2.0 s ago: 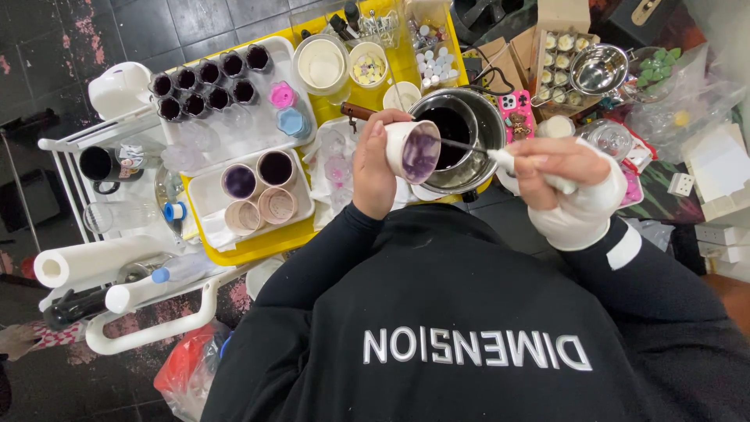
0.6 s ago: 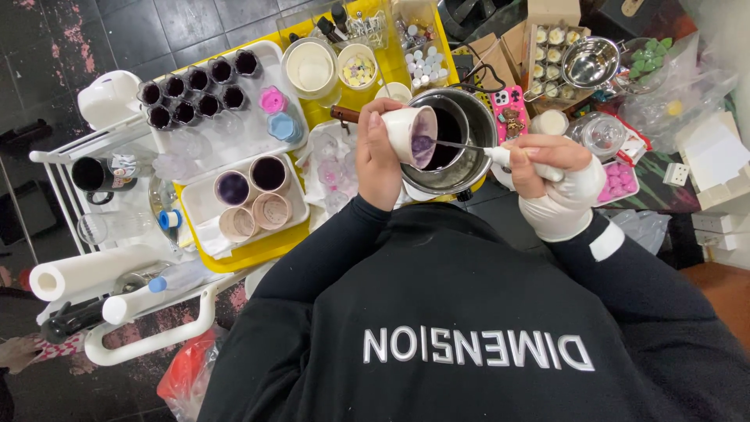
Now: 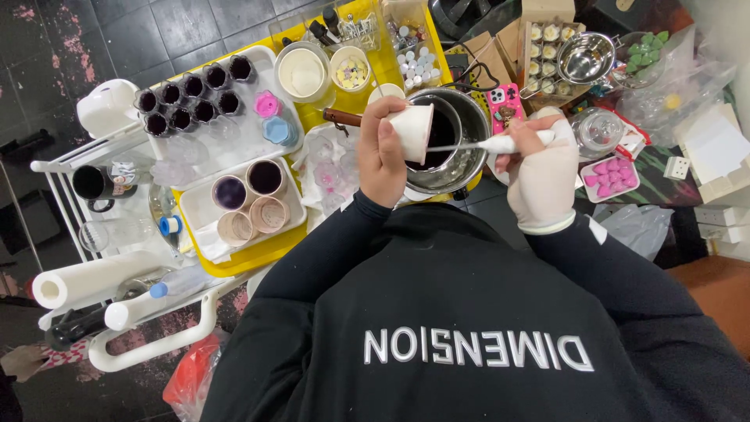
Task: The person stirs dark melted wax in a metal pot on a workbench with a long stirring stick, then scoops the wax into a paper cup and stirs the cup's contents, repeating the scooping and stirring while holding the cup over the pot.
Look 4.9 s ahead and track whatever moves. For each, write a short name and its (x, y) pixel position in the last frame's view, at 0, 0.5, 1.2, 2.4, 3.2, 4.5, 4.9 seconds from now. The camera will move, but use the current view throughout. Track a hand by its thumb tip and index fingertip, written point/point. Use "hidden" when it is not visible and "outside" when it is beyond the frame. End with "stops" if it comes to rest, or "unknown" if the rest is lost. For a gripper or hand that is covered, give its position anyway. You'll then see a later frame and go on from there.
white paper cup with purple wax residue: (410, 132) (378, 118) (358, 147) (360, 151) (363, 152) stops
long metal stirring stick with white handle: (483, 145) (480, 136) (455, 141) (478, 128) (473, 123) (478, 120) (481, 129)
left hand: (387, 123)/(400, 107) (346, 112)/(362, 97) (315, 139)/(341, 126) (315, 141)/(341, 127) (322, 143)/(345, 130) stops
right hand: (518, 122)/(527, 124) (501, 138)/(512, 138) (464, 149)/(465, 140) (504, 123)/(512, 109) (503, 112)/(509, 98) (511, 109)/(517, 95) (512, 118)/(517, 108)

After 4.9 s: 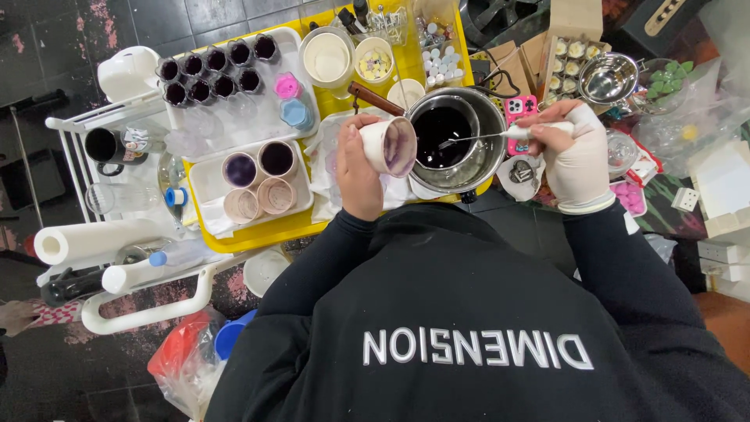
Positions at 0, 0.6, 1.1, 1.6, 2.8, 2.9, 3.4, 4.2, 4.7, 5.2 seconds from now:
white paper cup with purple wax residue: (389, 147) (407, 122) (408, 116) (408, 121) (416, 124) (418, 124) (422, 132) (416, 123) stops
long metal stirring stick with white handle: (506, 134) (503, 129) (522, 124) (501, 120) (503, 149) (501, 154) (508, 147) (506, 148) (519, 134) (508, 149)
left hand: (349, 132)/(373, 122) (381, 102)/(399, 95) (383, 96)/(400, 90) (364, 106)/(393, 96) (381, 111)/(403, 98) (385, 113)/(403, 99) (399, 138)/(409, 109) (374, 109)/(402, 95) (374, 116)/(398, 100) (378, 114)/(398, 98)
right hand: (539, 126)/(545, 115) (520, 139)/(528, 134) (566, 120)/(566, 119) (554, 118)/(556, 115) (550, 145)/(555, 150) (547, 148)/(550, 148) (556, 126)/(552, 133) (558, 142)/(562, 150) (582, 118)/(583, 124) (563, 136)/(562, 143)

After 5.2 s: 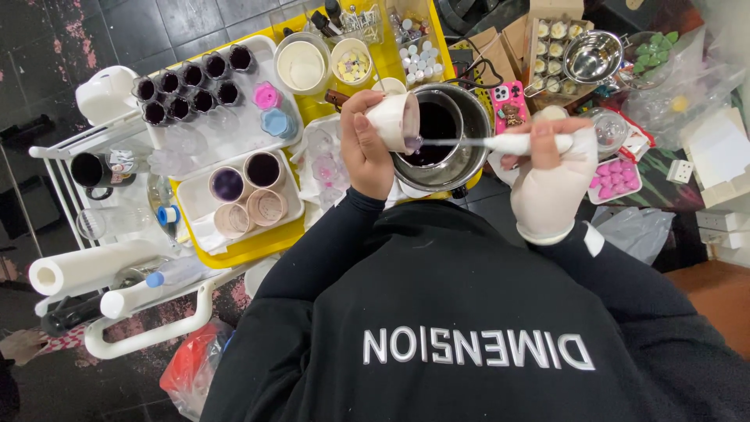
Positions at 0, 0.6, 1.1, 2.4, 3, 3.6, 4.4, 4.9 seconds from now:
white paper cup with purple wax residue: (395, 122) (388, 117) (385, 112) (423, 121) (406, 125) (401, 132) (401, 139) (402, 139)
long metal stirring stick with white handle: (490, 142) (493, 135) (504, 131) (492, 114) (503, 125) (479, 145) (490, 137) (487, 137)
left hand: (358, 117)/(377, 99) (354, 119)/(365, 96) (352, 119)/(361, 96) (411, 90)/(417, 95) (374, 106)/(395, 90) (371, 106)/(393, 102) (364, 119)/(392, 107) (370, 115)/(394, 111)
right hand: (542, 125)/(542, 133) (551, 116)/(548, 125) (566, 115)/(566, 124) (531, 67)/(537, 69) (566, 114)/(575, 110) (519, 140)/(530, 135) (536, 145)/(551, 140) (518, 156)/(535, 149)

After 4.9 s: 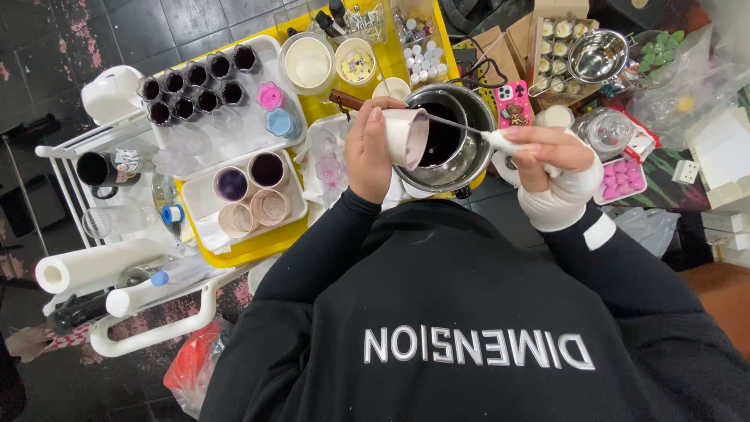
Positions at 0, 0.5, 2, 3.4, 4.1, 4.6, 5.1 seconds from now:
white paper cup with purple wax residue: (405, 137) (403, 135) (395, 135) (404, 139) (402, 140) (399, 142) (389, 143)
long metal stirring stick with white handle: (490, 136) (487, 137) (491, 147) (487, 139) (485, 136) (486, 140) (477, 149)
left hand: (374, 113)/(398, 109) (370, 111)/(395, 109) (356, 126)/(381, 104) (373, 125)/(394, 105) (367, 118)/(392, 112) (359, 125)/(387, 115) (348, 134)/(374, 118)
right hand: (521, 155)/(538, 148) (517, 152)/(531, 145) (549, 141)/(557, 141) (526, 147)/(542, 147) (521, 148)/(534, 140) (522, 151)/(536, 147) (513, 157)/(528, 150)

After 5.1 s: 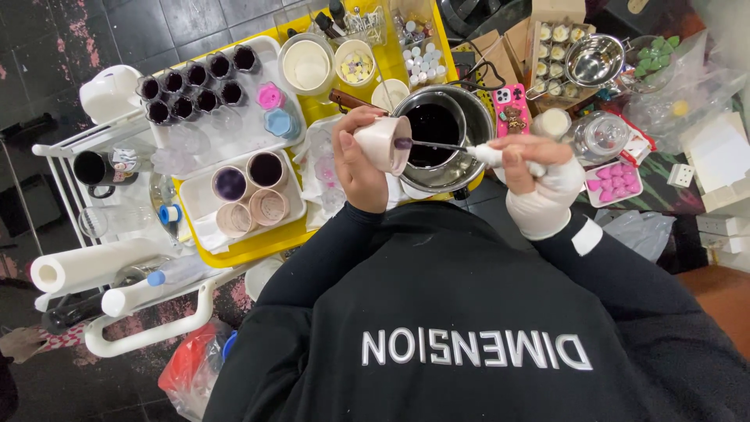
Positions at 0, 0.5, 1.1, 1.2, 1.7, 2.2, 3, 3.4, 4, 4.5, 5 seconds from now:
white paper cup with purple wax residue: (386, 144) (388, 147) (390, 145) (389, 144) (361, 149) (358, 154) (354, 161) (356, 164) (354, 176) (353, 174) (364, 161)
long metal stirring stick with white handle: (472, 150) (482, 146) (476, 159) (484, 144) (464, 134) (466, 141) (474, 129) (476, 127) (471, 129) (475, 126) (504, 115)
left hand: (344, 136)/(370, 120) (350, 143)/(375, 126) (354, 136)/(376, 122) (353, 135)/(375, 118) (321, 147)/(342, 128) (318, 150)/(339, 133) (316, 159)/(333, 141) (318, 165)/(333, 146) (315, 180)/(330, 159) (315, 177)/(328, 159) (327, 156)/(341, 141)
right hand: (509, 157)/(523, 151) (532, 131)/(537, 137) (520, 139)/(525, 139) (535, 125)/(538, 133) (477, 128)/(480, 122) (479, 133)/(481, 126) (498, 121)/(503, 105) (501, 116)/(504, 101) (499, 114)/(505, 98) (510, 110)/(515, 91) (530, 89)/(541, 79)

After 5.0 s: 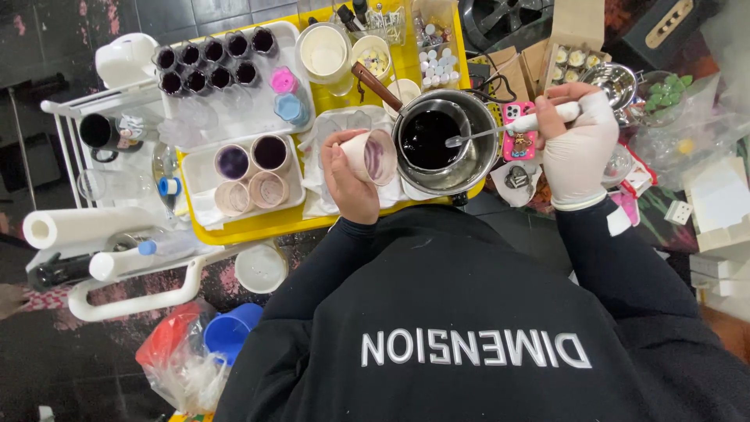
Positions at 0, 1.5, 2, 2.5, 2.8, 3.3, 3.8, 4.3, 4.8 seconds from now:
white paper cup with purple wax residue: (369, 157) (433, 159) (436, 173) (431, 172) stops
long metal stirring stick with white handle: (512, 125) (470, 192) (493, 179) (512, 170) (510, 183) (510, 154) (506, 167) (506, 172) (503, 177)
left hand: (333, 148)/(349, 134) (400, 128)/(439, 132) (418, 135)/(451, 167) (412, 137)/(441, 164) (411, 137)/(439, 164) (406, 136)/(434, 158) (407, 139)/(425, 153) stops
right hand: (541, 102)/(552, 93) (470, 231)/(492, 212) (522, 207)/(537, 202) (533, 191)/(552, 184) (536, 198)/(544, 196) (541, 163)/(559, 160) (536, 176)/(551, 167) (542, 173)/(551, 171) (523, 189)/(540, 186)

